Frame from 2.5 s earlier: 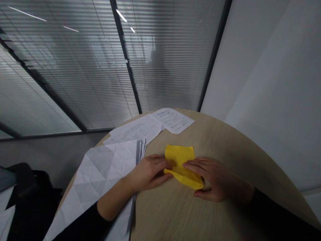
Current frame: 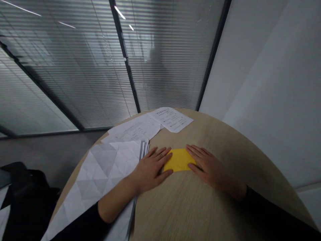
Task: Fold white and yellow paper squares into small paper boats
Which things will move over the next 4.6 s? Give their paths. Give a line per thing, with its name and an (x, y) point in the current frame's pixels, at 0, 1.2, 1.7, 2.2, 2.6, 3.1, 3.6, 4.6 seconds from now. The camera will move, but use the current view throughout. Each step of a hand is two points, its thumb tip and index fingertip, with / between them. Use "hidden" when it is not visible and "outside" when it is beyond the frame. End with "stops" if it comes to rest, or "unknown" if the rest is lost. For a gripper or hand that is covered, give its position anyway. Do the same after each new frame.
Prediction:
yellow paper square: (180, 160) (181, 167) (179, 167) (179, 166) (180, 164) (180, 163) (181, 163) (180, 171)
left hand: (171, 172)/(174, 155) (171, 173)/(176, 160) (171, 174)/(176, 156) (171, 175)/(176, 156) (167, 167)/(174, 165) (171, 172)/(174, 166) (171, 171)/(175, 165) (174, 178)/(174, 180)
right hand: (189, 164)/(183, 149) (194, 156)/(192, 156) (183, 180)/(175, 160) (187, 172)/(180, 154) (189, 169)/(181, 157) (189, 167)/(182, 157) (188, 168)/(183, 153) (189, 177)/(180, 166)

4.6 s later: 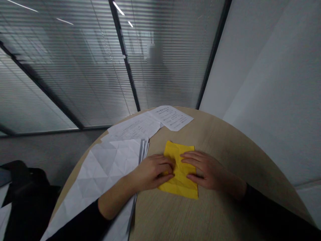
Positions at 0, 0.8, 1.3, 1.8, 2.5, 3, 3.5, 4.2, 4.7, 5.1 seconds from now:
yellow paper square: (180, 169) (178, 162) (179, 161) (180, 161) (180, 161) (179, 161) (178, 160) (179, 159) stops
left hand: (174, 176)/(174, 178) (172, 169)/(174, 160) (169, 166)/(173, 157) (169, 165)/(173, 156) (169, 166)/(173, 156) (171, 169)/(173, 155) (176, 186)/(178, 167) (171, 162)/(166, 168) (169, 167)/(176, 165) (172, 168)/(176, 164)
right hand: (188, 175)/(180, 164) (189, 168)/(182, 158) (190, 168)/(183, 152) (191, 168)/(183, 151) (190, 168)/(183, 152) (191, 168)/(184, 153) (190, 179)/(182, 160) (193, 158)/(189, 157) (188, 170)/(179, 162) (188, 169)/(179, 162)

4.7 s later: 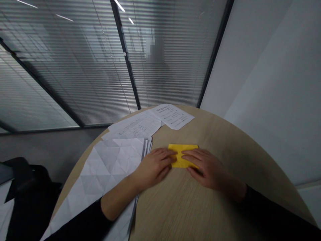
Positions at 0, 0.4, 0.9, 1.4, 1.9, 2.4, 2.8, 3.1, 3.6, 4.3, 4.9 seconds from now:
yellow paper square: (182, 156) (182, 156) (181, 156) (181, 155) (179, 161) (184, 169) (179, 166) (178, 164) (179, 167) (179, 164) (177, 163)
left hand: (169, 165)/(177, 163) (173, 166)/(176, 162) (171, 164)/(173, 156) (169, 159)/(171, 159) (176, 169)/(174, 164) (170, 166)/(179, 168) (172, 163)/(175, 156) (167, 160)/(171, 149) (177, 179)/(182, 168) (167, 163)/(170, 161) (164, 161)/(168, 163)
right hand: (188, 168)/(180, 160) (188, 168)/(180, 160) (191, 167)/(182, 159) (191, 164)/(186, 163) (188, 179)/(178, 173) (190, 163)/(186, 147) (189, 167)/(182, 166) (188, 169)/(179, 167) (186, 176)/(175, 163) (190, 162)/(187, 163) (189, 170)/(181, 167)

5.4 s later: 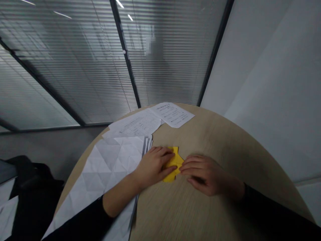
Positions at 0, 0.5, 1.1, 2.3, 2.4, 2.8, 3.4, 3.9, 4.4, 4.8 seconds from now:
yellow paper square: (174, 164) (180, 169) (179, 167) (180, 158) (180, 159) (180, 160) (178, 158) (179, 157) stops
left hand: (177, 168)/(176, 157) (176, 168)/(178, 160) (176, 172)/(178, 158) (169, 160)/(176, 157) (171, 163)/(175, 159) (172, 163)/(173, 164) (173, 166)/(173, 165) (168, 161)/(171, 161) (171, 160)/(167, 157) (170, 159)/(170, 155)
right hand: (188, 180)/(179, 178) (186, 165)/(181, 159) (190, 159)/(186, 155) (196, 159)/(188, 161) (194, 162)/(186, 164) (189, 162)/(185, 162) (190, 164)/(182, 165) (192, 162)/(183, 161) (192, 157)/(188, 160) (193, 157)/(188, 160)

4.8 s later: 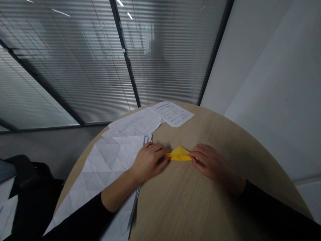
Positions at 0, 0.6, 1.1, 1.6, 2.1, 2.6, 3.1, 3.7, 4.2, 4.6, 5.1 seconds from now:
yellow paper square: (180, 155) (185, 158) (180, 157) (181, 161) (183, 163) (181, 164) (181, 162) (180, 161) (181, 158) (182, 170) (182, 170)
left hand: (169, 158)/(170, 154) (174, 165)/(173, 158) (167, 153)/(168, 160) (171, 159)/(172, 151) (172, 164)/(174, 160) (170, 162)/(174, 161) (170, 160)/(173, 154) (171, 159)/(172, 159) (168, 157)/(172, 157) (169, 160)/(173, 161) (171, 165)/(172, 161)
right hand: (193, 156)/(188, 159) (197, 153)/(193, 156) (193, 157)/(191, 158) (193, 154)/(190, 156) (192, 155)/(191, 158) (189, 165)/(185, 160) (187, 168)/(184, 163) (190, 165)/(185, 163) (192, 158)/(185, 150) (189, 166)/(181, 154) (188, 168)/(181, 161)

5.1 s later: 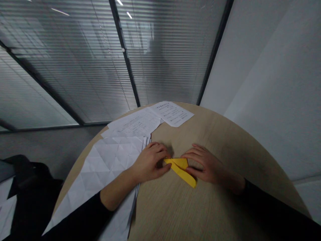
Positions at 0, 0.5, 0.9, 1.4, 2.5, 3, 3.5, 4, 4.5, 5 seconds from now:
yellow paper square: (182, 169) (183, 170) (184, 167) (181, 167) (187, 161) (186, 162) (184, 162) (182, 156) stops
left hand: (171, 165)/(172, 161) (170, 159)/(171, 161) (171, 159)/(173, 159) (172, 167)/(174, 166) (173, 166)/(177, 161) (174, 169)/(179, 166) (172, 168)/(177, 163) (172, 165)/(175, 161) (171, 164)/(175, 161) (166, 161)/(176, 158)
right hand: (187, 168)/(180, 160) (186, 174)/(182, 157) (186, 168)/(183, 161) (190, 171)/(183, 171) (193, 155)/(188, 151) (193, 154)/(187, 153) (194, 157)/(184, 156) (187, 168)/(183, 162) (188, 162)/(183, 162) (188, 160)/(184, 161)

